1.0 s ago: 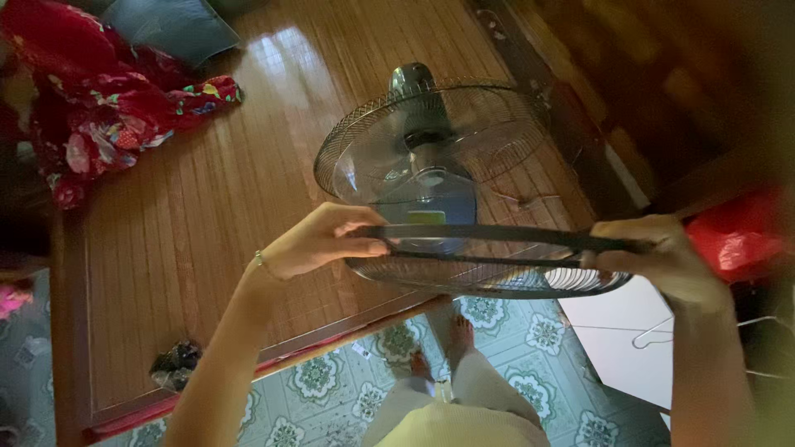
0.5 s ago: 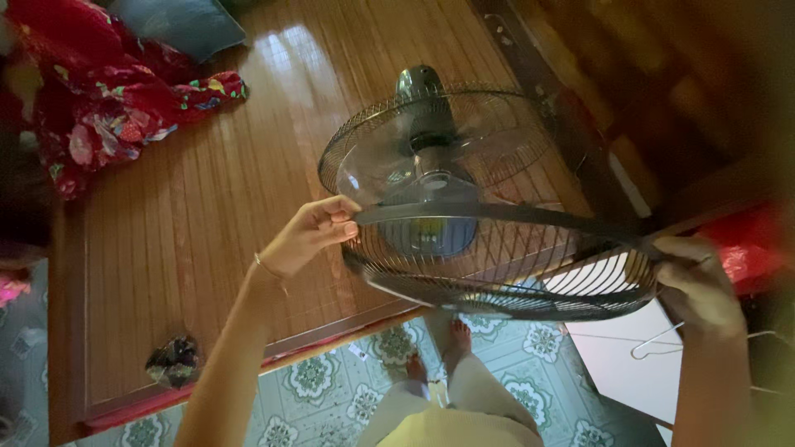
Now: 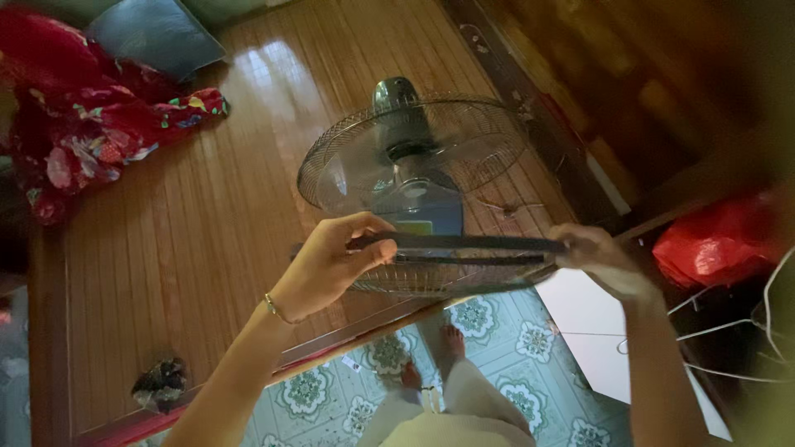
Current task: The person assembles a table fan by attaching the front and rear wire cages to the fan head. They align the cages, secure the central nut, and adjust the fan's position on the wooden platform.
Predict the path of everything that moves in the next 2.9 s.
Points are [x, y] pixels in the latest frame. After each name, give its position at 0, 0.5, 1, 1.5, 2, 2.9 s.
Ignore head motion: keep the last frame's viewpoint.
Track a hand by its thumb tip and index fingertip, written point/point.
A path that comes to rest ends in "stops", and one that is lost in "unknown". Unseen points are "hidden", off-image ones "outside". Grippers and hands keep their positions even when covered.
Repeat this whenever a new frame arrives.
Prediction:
black wire front fan cage: [441, 264] [451, 208] [446, 176] [436, 174] [433, 175] [524, 320]
left hand: [390, 247]/[393, 241] [381, 170]/[376, 164] [352, 154]/[346, 147] [340, 149]/[339, 140] [341, 158]/[337, 149] [400, 313]/[407, 327]
right hand: [553, 264]/[549, 253] [573, 171]/[564, 169] [552, 149]/[544, 152] [537, 147]/[536, 146] [540, 140]/[542, 146] [718, 295]/[705, 317]

